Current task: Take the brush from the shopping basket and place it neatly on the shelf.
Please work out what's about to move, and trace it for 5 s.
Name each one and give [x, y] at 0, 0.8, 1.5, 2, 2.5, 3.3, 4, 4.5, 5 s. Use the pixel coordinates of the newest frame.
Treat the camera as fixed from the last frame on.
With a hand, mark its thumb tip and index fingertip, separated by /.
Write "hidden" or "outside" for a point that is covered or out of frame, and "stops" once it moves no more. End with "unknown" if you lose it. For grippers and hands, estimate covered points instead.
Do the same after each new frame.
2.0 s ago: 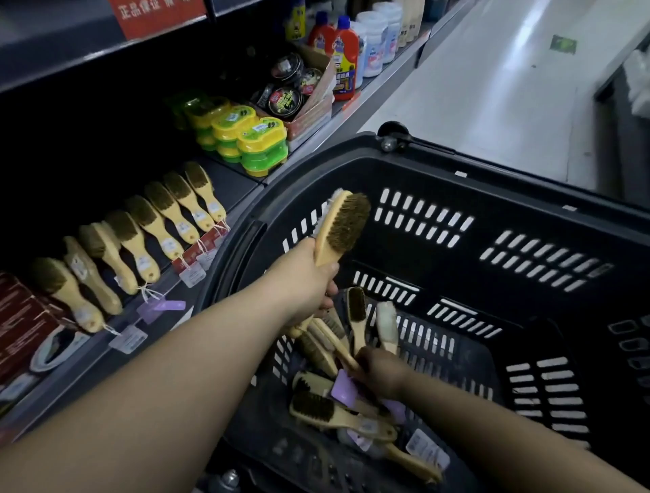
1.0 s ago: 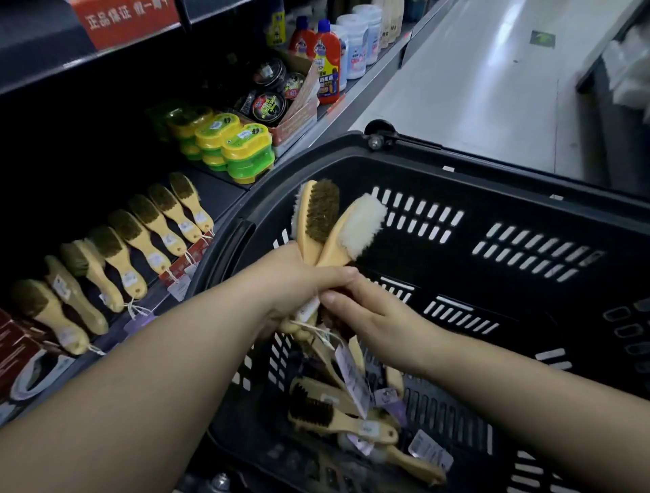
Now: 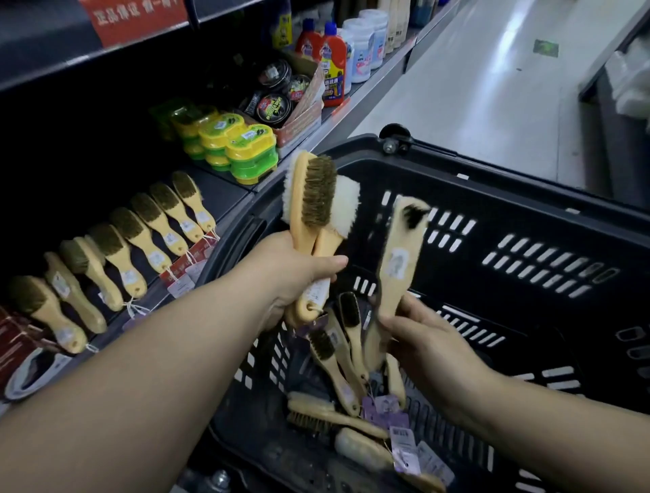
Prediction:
double-sided wooden shoe brush: [307, 215] [318, 228] [316, 225] [325, 225] [332, 236] [285, 188] outside outside outside
white-bristled wooden shoe brush: [331, 236] [325, 260] [329, 253] [339, 255] [337, 264] [311, 207] outside outside outside
flat wooden brush with black bristles: [394, 274] [352, 255] [356, 245] [369, 229] [368, 249] [335, 175] outside outside outside
double-sided wooden shoe brush: [333, 416] [333, 416] [368, 339] [386, 248] [388, 267] [359, 178] outside outside outside
double-sided wooden shoe brush: [384, 459] [384, 459] [384, 459] [384, 459] [384, 459] [417, 283] outside outside outside
left hand: [345, 262]/[336, 254] [355, 283]/[333, 272] [352, 278]/[339, 268] [397, 268]/[371, 275] [374, 308]/[350, 285] [369, 243]/[351, 242] outside outside outside
right hand: [371, 318]/[356, 301] [345, 393]/[351, 395] [367, 351]/[355, 360] [373, 267]/[369, 263] [390, 441]/[396, 442] [413, 305]/[386, 297] outside [61, 337]/[47, 371] [19, 307]/[40, 292]

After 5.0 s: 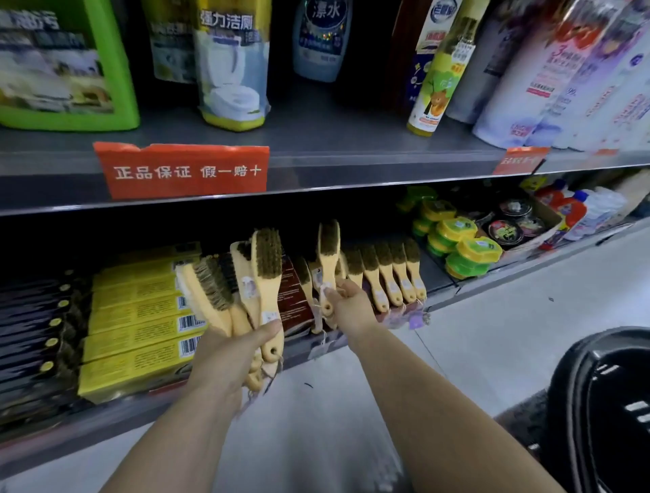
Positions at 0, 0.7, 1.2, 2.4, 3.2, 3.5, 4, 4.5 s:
double-sided wooden shoe brush: [215, 310] [228, 308] [228, 310] [240, 305] [249, 305] [253, 302] [247, 303] [270, 310]
white-bristled wooden shoe brush: [240, 320] [251, 318] [250, 317] [261, 304] [271, 301] [276, 299] [295, 265] [365, 266]
flat wooden brush with black bristles: [248, 290] [258, 292] [259, 293] [281, 294] [344, 274] stops
double-sided wooden shoe brush: [269, 293] [276, 292] [276, 292] [320, 278] stops
double-sided wooden shoe brush: [328, 266] [308, 280] stops
left hand: [280, 318]/[258, 328] [287, 317]/[271, 323] [286, 315]/[270, 323] [286, 319]/[277, 316] [278, 301]/[280, 306] [279, 311]/[280, 301] [269, 304]/[276, 292] [283, 332]/[288, 306]
right hand: [327, 288]/[330, 282] [318, 302]/[321, 302] [322, 291]/[320, 305] [302, 276]/[297, 296] [347, 294]/[346, 280] [350, 288]/[351, 274] [302, 298]/[296, 299] [368, 281]/[371, 278]

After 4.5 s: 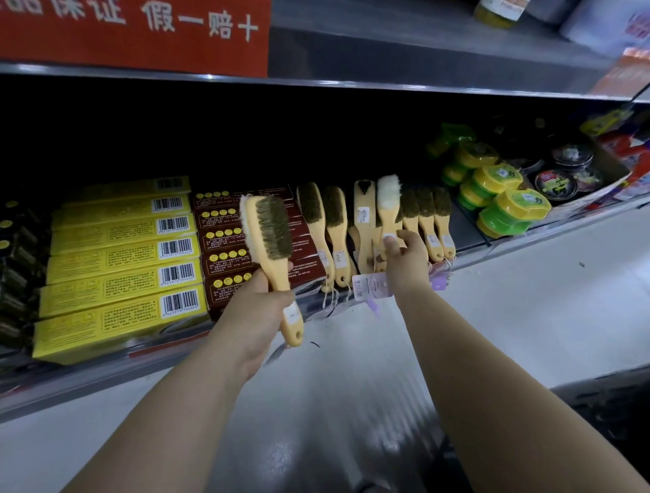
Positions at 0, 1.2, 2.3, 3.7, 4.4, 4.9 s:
double-sided wooden shoe brush: [274, 264] [388, 198] [406, 229] stops
left hand: [290, 292]/[296, 261] [279, 267]/[287, 248] [320, 273]/[333, 260] outside outside outside
right hand: [393, 235]/[395, 232] [382, 227]/[377, 218] [421, 251]/[418, 223] outside [592, 451]/[568, 469] outside

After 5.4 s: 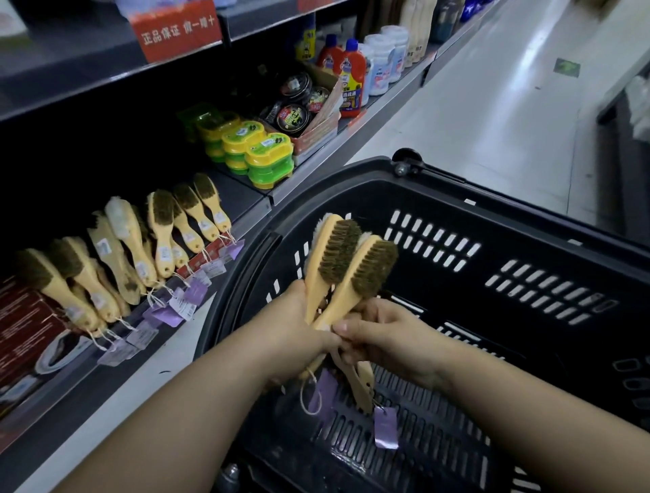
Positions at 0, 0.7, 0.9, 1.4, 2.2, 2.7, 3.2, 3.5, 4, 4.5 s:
double-sided wooden shoe brush: [323, 269] [321, 256] [335, 238] [342, 243] [245, 210] outside outside [31, 252] [56, 255] [46, 240]
double-sided wooden shoe brush: [348, 292] [346, 268] [371, 246] [383, 254] [246, 199] outside outside [4, 238] [40, 247] [36, 237]
flat wooden brush with black bristles: [354, 378] [357, 327] [378, 309] [362, 308] [326, 246] outside [31, 298] [93, 256] [115, 251] [131, 193]
white-bristled wooden shoe brush: [367, 374] [373, 355] [375, 352] [377, 345] [372, 249] [82, 275] [169, 203] [167, 208] [166, 209] [128, 218]
left hand: [346, 337]/[330, 302] [332, 309]/[326, 297] [365, 288]/[354, 284] [367, 312]/[353, 282] [328, 272]/[321, 247] [16, 385]/outside [41, 321]/[32, 305] [99, 262]/[86, 252] [113, 271]/[103, 260] [99, 240]/[97, 235]
right hand: [333, 324]/[322, 320] [348, 345]/[339, 342] [370, 313]/[373, 328] [374, 341]/[379, 335] [356, 275]/[329, 276] [139, 276]/[114, 300] [175, 233]/[183, 227] [185, 225]/[191, 217] [188, 236]/[194, 220] [145, 213]/[131, 218]

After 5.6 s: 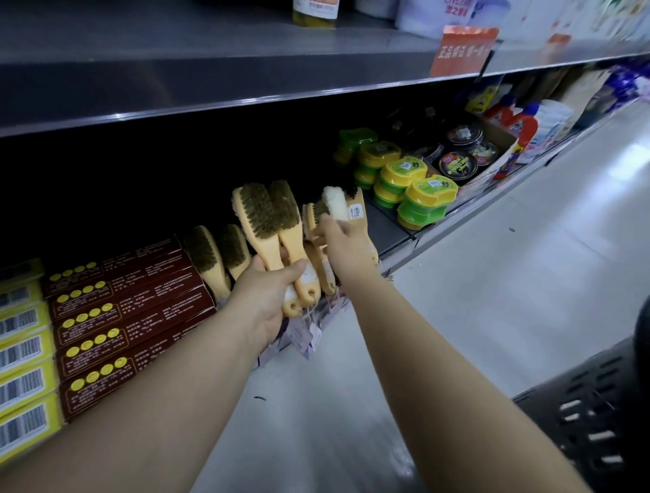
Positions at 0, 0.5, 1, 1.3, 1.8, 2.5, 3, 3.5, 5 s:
double-sided wooden shoe brush: [266, 244] [269, 241] [286, 247] [296, 250] [318, 207] [377, 217] stops
double-sided wooden shoe brush: [292, 239] [393, 227] [375, 222] [375, 220] [374, 220] hidden hidden hidden hidden
white-bristled wooden shoe brush: [337, 213] [337, 213] [337, 213] [337, 213] [337, 213] [337, 213] [338, 242] [328, 232] [340, 230]
left hand: [304, 261]/[296, 245] [285, 270]/[297, 242] [308, 280]/[312, 261] [311, 282]/[313, 264] [333, 243]/[334, 221] [335, 298]/[326, 256] [325, 288]/[318, 243] [309, 297]/[306, 258] [230, 332]/[225, 264]
right hand: [325, 218]/[315, 234] [388, 246]/[377, 239] [378, 238]/[377, 229] [385, 246]/[376, 236] [336, 250]/[320, 249] [391, 247]/[381, 243] [346, 250]/[342, 257] [318, 251]/[327, 253] [252, 280]/[246, 270]

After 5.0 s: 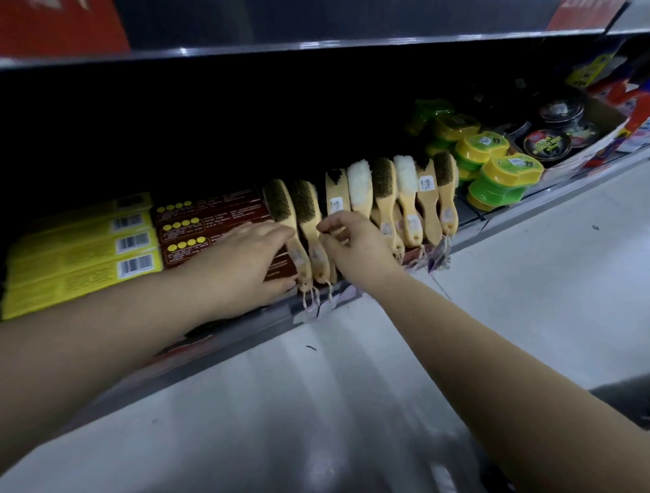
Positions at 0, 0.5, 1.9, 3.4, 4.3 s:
left hand: [304, 274]/[303, 213] [206, 313]/[202, 246] [99, 362]/[114, 257] outside outside
right hand: [323, 233]/[318, 223] [265, 275]/[266, 238] [105, 233]/[119, 201] outside outside

